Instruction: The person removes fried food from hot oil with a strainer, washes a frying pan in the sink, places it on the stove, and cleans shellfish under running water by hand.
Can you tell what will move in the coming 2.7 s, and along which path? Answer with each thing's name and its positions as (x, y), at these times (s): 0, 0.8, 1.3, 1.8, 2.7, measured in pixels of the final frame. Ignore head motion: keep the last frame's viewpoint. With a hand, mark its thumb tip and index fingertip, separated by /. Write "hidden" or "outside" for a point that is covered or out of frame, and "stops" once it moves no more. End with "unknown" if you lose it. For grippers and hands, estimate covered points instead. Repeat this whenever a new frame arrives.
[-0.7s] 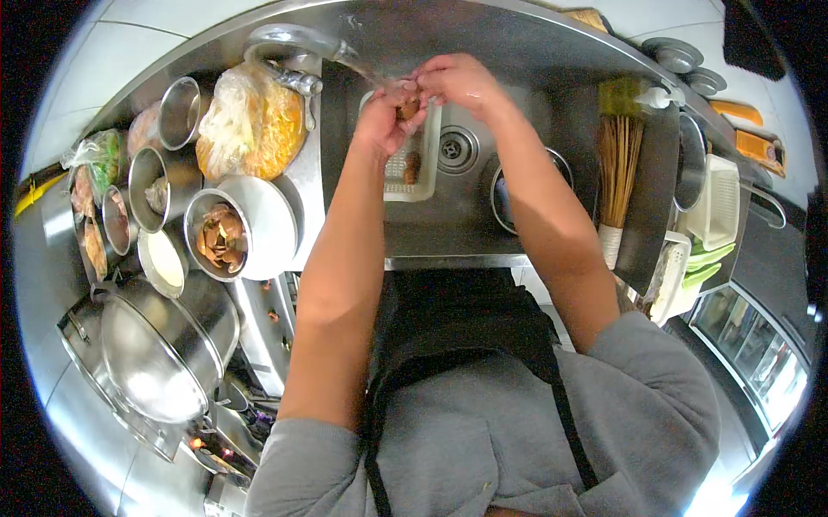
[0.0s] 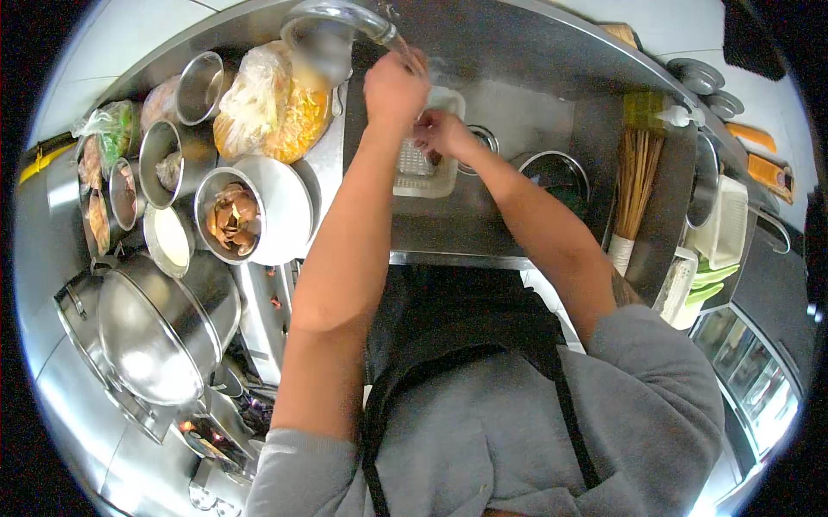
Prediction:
small brown shellfish: (421, 142) (405, 107) hidden hidden hidden
small brown shellfish: (435, 158) (435, 158) (435, 158) (424, 149) (400, 130)
left hand: (418, 65)/(416, 58) (396, 90)/(392, 83) (437, 82)/(435, 78) (449, 66)/(444, 60) (406, 118)/(403, 115)
right hand: (412, 131)/(415, 137) (420, 110)/(427, 101) (449, 129)/(450, 118) (411, 147)/(409, 144) (411, 128)/(403, 113)

